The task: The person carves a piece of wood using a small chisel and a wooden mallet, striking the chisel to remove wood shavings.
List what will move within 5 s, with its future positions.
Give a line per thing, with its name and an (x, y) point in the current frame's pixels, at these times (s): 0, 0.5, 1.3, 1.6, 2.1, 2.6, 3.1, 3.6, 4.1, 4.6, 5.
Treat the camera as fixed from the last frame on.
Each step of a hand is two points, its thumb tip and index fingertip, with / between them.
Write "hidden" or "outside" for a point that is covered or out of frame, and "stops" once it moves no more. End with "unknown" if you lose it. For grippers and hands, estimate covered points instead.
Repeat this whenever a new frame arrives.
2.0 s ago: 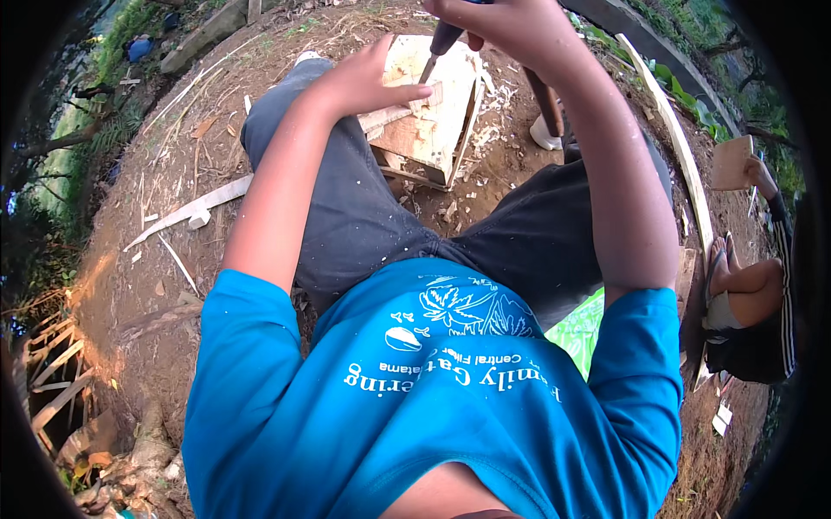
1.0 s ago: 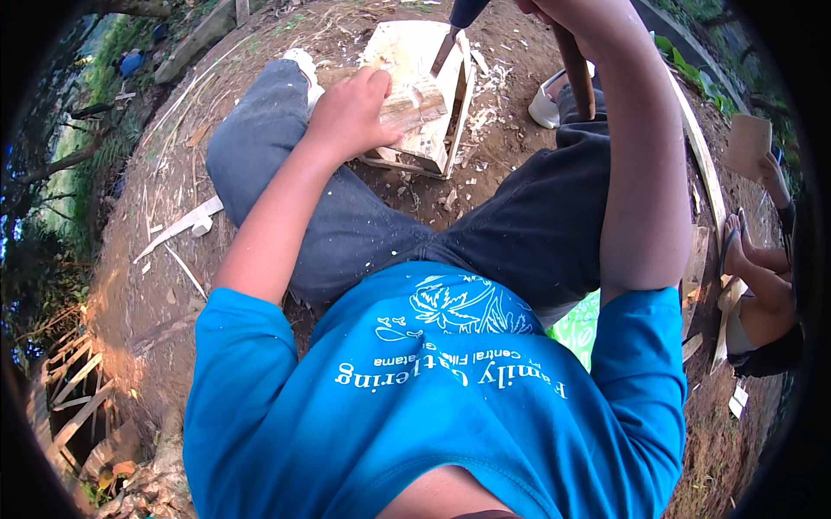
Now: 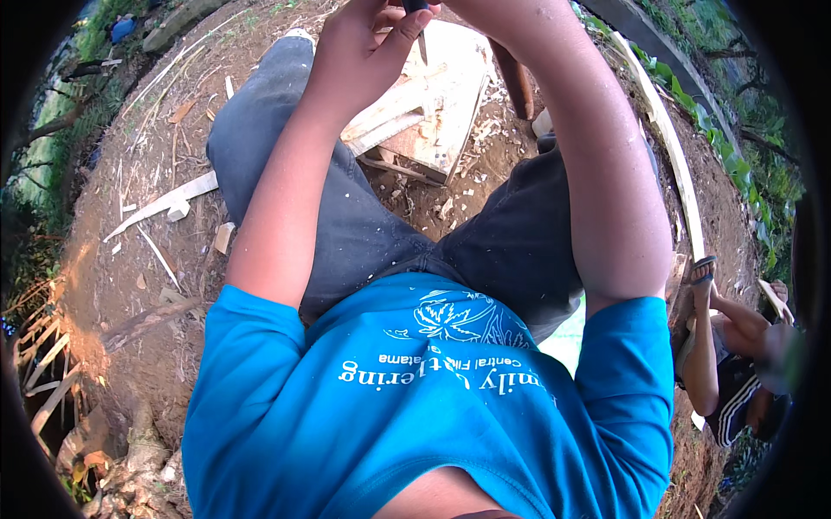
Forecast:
blue-handled chisel: (417, 13) (406, 19) (407, 28) (407, 28) (390, 6) outside (382, 10) (411, 7) (329, 9) (372, 4) (376, 8)
wooden-handled hammer: (509, 67) (489, 58) (485, 55) (484, 56) (505, 44) (660, 44) (655, 47) (651, 50) (698, 110) (713, 134) (707, 128)
left hand: (419, 19)/outside (405, 10)/outside (405, 7)/outside (403, 7)/outside (393, 4)/outside outside outside (421, 6)/outside (347, 4)/(343, 8) outside (391, 3)/outside

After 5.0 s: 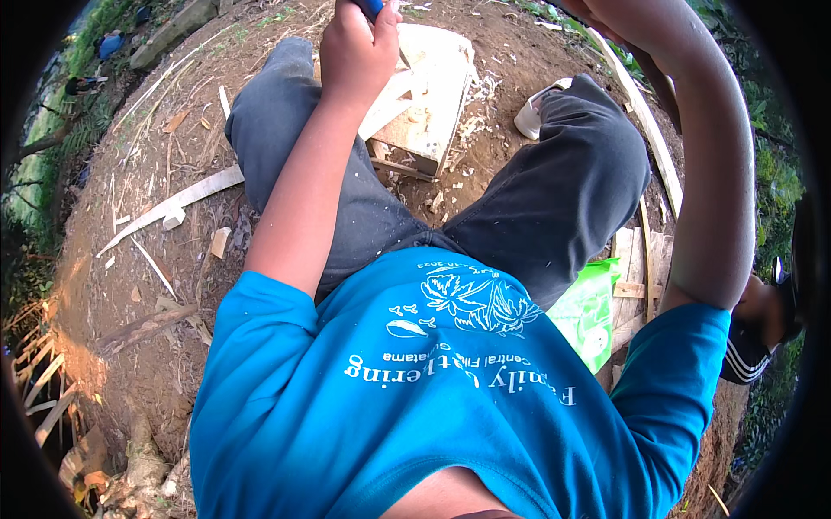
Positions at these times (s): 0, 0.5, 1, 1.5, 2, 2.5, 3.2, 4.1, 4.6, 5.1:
blue-handled chisel: (373, 12) (371, 10) (370, 22) (388, 39) (388, 37) (387, 38) (362, 7) (373, 6) (378, 9) (378, 16)
wooden-handled hammer: (653, 75) (652, 74) (633, 60) (538, 39) (533, 28) (534, 33) hidden hidden outside (569, 23)
left hand: (386, 7)/outside (383, 5)/outside (379, 8)/(361, 2) outside outside (371, 2)/(358, 2) (381, 4)/(369, 3) (387, 8)/(361, 2) (394, 7)/(366, 1) (386, 11)/(362, 4)

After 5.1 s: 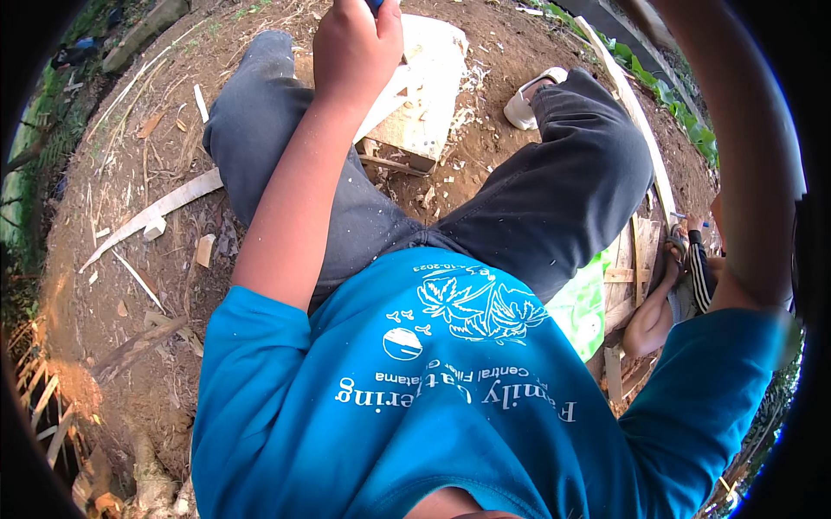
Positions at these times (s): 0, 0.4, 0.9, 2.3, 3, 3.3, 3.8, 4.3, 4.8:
blue-handled chisel: (377, 6) (366, 4) outside (479, 18) (425, 33) (423, 35) (422, 35) (413, 28) (418, 27)
wooden-handled hammer: (600, 35) (577, 52) (578, 80) (555, 57) (515, 85) (513, 87) (511, 89) (643, 62) (703, 99)
carved piece of pale wood: (384, 100) (384, 100) (384, 100) (392, 108) (405, 110) stops
left hand: (387, 1)/outside outside outside/(406, 0) (403, 127)/(396, 75) (436, 62)/(429, 48) (435, 62)/(426, 54) (434, 64)/(428, 49) (424, 57)/(428, 49) (429, 60)/(432, 54)

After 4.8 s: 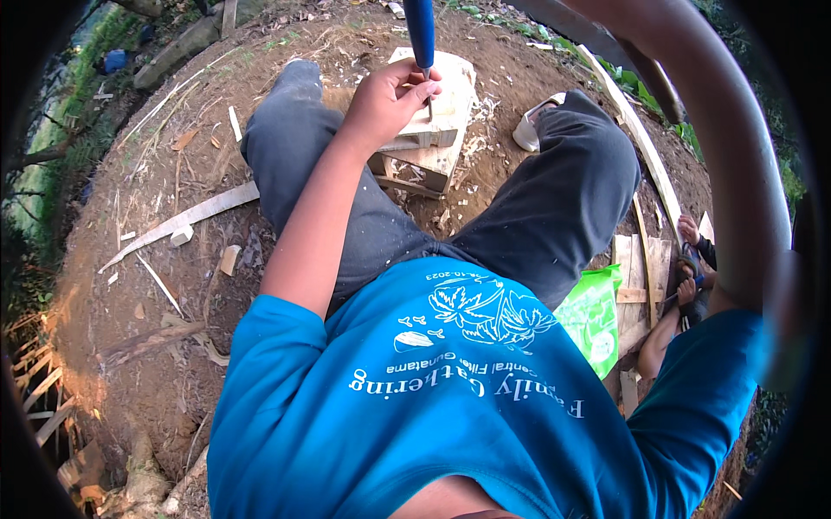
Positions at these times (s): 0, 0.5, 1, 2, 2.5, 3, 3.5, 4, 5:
blue-handled chisel: (423, 57) (420, 57) (416, 55) (415, 57) (400, 26) (369, 43) (396, 55) stops
wooden-handled hammer: (643, 67) (585, 30) (521, 1) (561, 62) (499, 113) (468, 117) stops
left hand: (434, 85)/(436, 81) (431, 87)/(433, 83) (434, 86)/(436, 82) (433, 81)/(422, 56) (413, 10)/(416, 27) outside/(359, 14) (368, 8)/(388, 31) stops
right hand: outside outside outside outside (436, 61)/(451, 61) (432, 124)/(445, 112) stops

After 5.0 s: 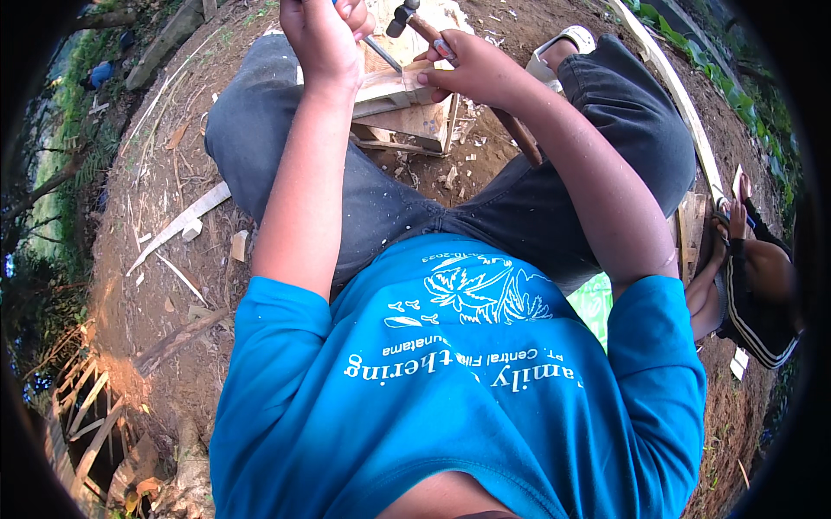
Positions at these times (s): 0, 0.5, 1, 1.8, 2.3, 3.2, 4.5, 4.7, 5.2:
blue-handled chisel: (341, 13) (368, 33) (341, 13) (358, 14) (374, 35) (409, 7) outside outside (555, 72)
wooden-handled hammer: (461, 65) (558, 37) hidden hidden outside (581, 101) (709, 70) (648, 59) (653, 110)
left hand: outside outside outside outside outside outside outside outside (567, 92)/(556, 73)
right hand: (419, 76)/(430, 66) outside outside outside outside (575, 54)/(551, 66) unknown

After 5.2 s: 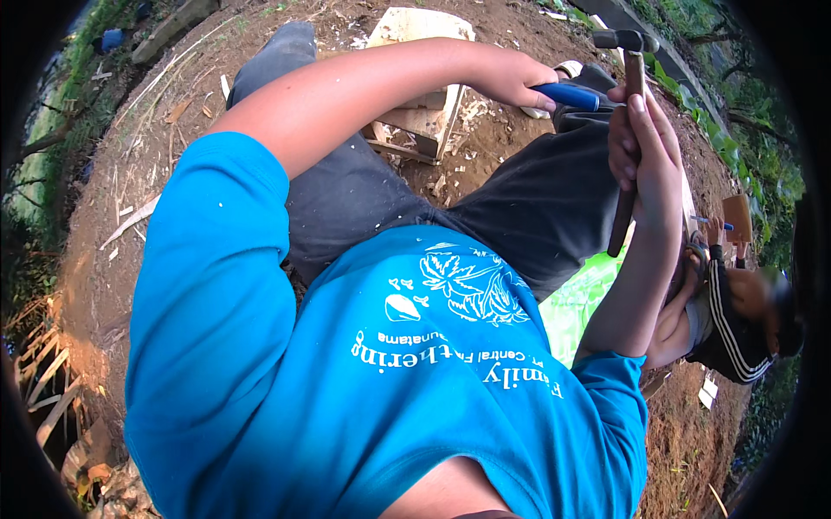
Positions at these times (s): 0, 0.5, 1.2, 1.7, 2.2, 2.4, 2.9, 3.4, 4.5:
blue-handled chisel: (551, 92) (438, 42) (427, 66) (475, 11) (491, 12) (505, 16) (537, 27) (438, 53) (431, 58)
wooden-handled hammer: (632, 123) (627, 122) (693, 82) (668, 84) (669, 88) (630, 66) (686, 99) (666, 122) (682, 77)
left hand: (559, 109)/(551, 94) outside outside outside (514, 6)/outside (522, 9)/outside (543, 34)/(532, 22) (537, 21)/(524, 15) outside

